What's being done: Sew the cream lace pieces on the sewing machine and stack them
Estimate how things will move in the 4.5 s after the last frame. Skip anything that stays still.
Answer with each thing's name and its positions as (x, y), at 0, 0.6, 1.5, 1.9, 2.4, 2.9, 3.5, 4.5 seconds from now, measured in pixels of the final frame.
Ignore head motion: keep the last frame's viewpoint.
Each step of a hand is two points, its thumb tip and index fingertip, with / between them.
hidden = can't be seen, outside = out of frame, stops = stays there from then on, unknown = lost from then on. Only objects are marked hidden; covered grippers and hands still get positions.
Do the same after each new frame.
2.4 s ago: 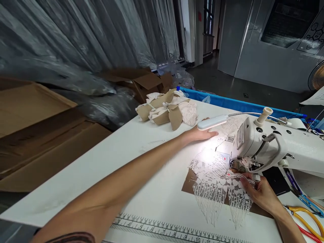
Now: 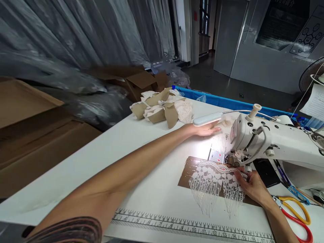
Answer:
cream lace piece with scalloped trim: (217, 184) (224, 182) (216, 185) (213, 181) (211, 183) stops
left hand: (220, 130)/(221, 126) (215, 189)/(221, 177) (220, 189)/(216, 166) (213, 175)/(214, 161) (212, 180)/(214, 165) (212, 175)/(212, 162) stops
right hand: (234, 170)/(230, 173) (238, 174)/(237, 170) (221, 175)/(223, 170) (230, 175)/(225, 166) (226, 179)/(220, 167) (225, 176)/(218, 164) (226, 185)/(217, 180) (226, 186)/(216, 180)

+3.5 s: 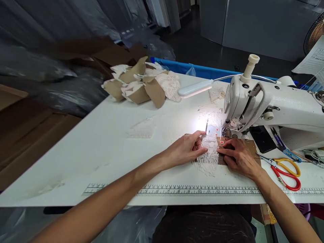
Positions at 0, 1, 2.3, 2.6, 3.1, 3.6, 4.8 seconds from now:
cream lace piece with scalloped trim: (208, 155) (208, 154) (206, 157) (206, 156) (209, 162) (211, 162) (212, 162)
left hand: (207, 148)/(208, 136) (208, 147)/(208, 136) (205, 139)/(206, 135) (210, 140)/(203, 142) (213, 150)/(215, 144) (219, 152)/(218, 140) (219, 154)/(218, 138)
right hand: (225, 154)/(215, 152) (224, 155)/(214, 151) (223, 157)/(213, 153) (226, 150)/(218, 141) (216, 149)/(216, 147) (219, 152)/(216, 140) (218, 150)/(217, 140)

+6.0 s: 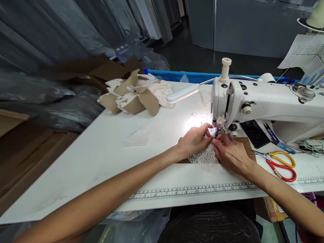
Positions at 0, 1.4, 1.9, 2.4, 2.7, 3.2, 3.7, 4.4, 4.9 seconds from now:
cream lace piece with scalloped trim: (206, 155) (209, 152) (209, 150) (209, 150) (210, 149) (210, 149) (210, 150) (210, 147) (210, 145)
left hand: (211, 136)/(212, 131) (211, 147)/(214, 138) (211, 145)/(214, 139) (211, 146)/(215, 139) (211, 147)/(215, 137) (211, 147)/(216, 137) (212, 147)/(217, 137) (212, 143)/(213, 132) (208, 152)/(207, 154)
right hand: (217, 149)/(213, 144) (222, 152)/(214, 146) (222, 153)/(213, 145) (222, 152)/(213, 145) (222, 151)/(213, 145) (222, 151)/(213, 145) (223, 151)/(214, 145) (226, 148)/(217, 140) (222, 157)/(212, 151)

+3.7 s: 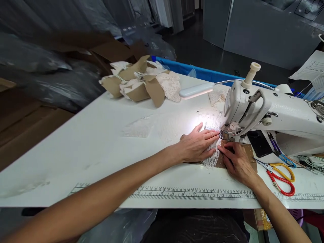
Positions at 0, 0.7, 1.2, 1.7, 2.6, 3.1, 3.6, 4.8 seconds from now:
cream lace piece with scalloped trim: (212, 152) (213, 149) (214, 148) (215, 149) (214, 147) stops
left hand: (215, 149)/(221, 140) (216, 146)/(217, 135) (211, 155)/(209, 156) (211, 148)/(215, 145) (210, 149)/(220, 149) (210, 150)/(218, 150) (213, 150)/(217, 153) (215, 153)/(214, 157)
right hand: (225, 156)/(216, 147) (229, 153)/(221, 143) (224, 162)/(215, 154) (224, 163)/(214, 157) (230, 149)/(223, 151) (225, 149)/(217, 143) (228, 145)/(222, 144) (226, 149)/(218, 145)

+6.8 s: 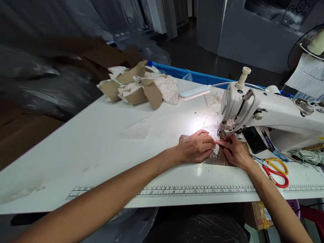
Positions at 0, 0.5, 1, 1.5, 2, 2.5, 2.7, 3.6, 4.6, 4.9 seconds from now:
left hand: (213, 147)/(215, 150) (213, 149)/(213, 153) (214, 150)/(214, 155) (213, 157)/(212, 157) (211, 157)/(212, 155) (214, 147)/(213, 151) (213, 148)/(214, 151) (212, 144)/(211, 147) (215, 139)/(214, 141) (214, 149)/(216, 150)
right hand: (224, 148)/(215, 142) (227, 142)/(219, 138) (223, 147)/(216, 141) (223, 151)/(215, 146) (222, 150)/(215, 144) (226, 146)/(218, 142) (227, 145)/(221, 145) (224, 150)/(216, 147) (220, 154)/(211, 149) (221, 157)/(212, 155)

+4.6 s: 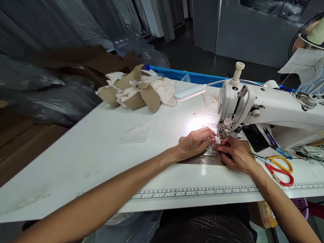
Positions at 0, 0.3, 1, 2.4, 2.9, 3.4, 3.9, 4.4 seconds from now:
cream lace piece with scalloped trim: (213, 142) (213, 141) (213, 141) (212, 138) (211, 135) (210, 133) (209, 130) (209, 127)
left hand: (214, 138)/(214, 141) (214, 149)/(216, 150) (215, 149)/(214, 152) (211, 155)/(213, 153) (211, 155)/(211, 150) (210, 154)/(211, 146) (211, 154)/(212, 142) (211, 152)/(211, 140)
right hand: (221, 154)/(212, 149) (222, 157)/(212, 156) (224, 156)/(214, 156) (223, 149)/(213, 144) (222, 147)/(215, 140) (222, 148)/(215, 140) (222, 148)/(215, 139) (229, 134)/(228, 143)

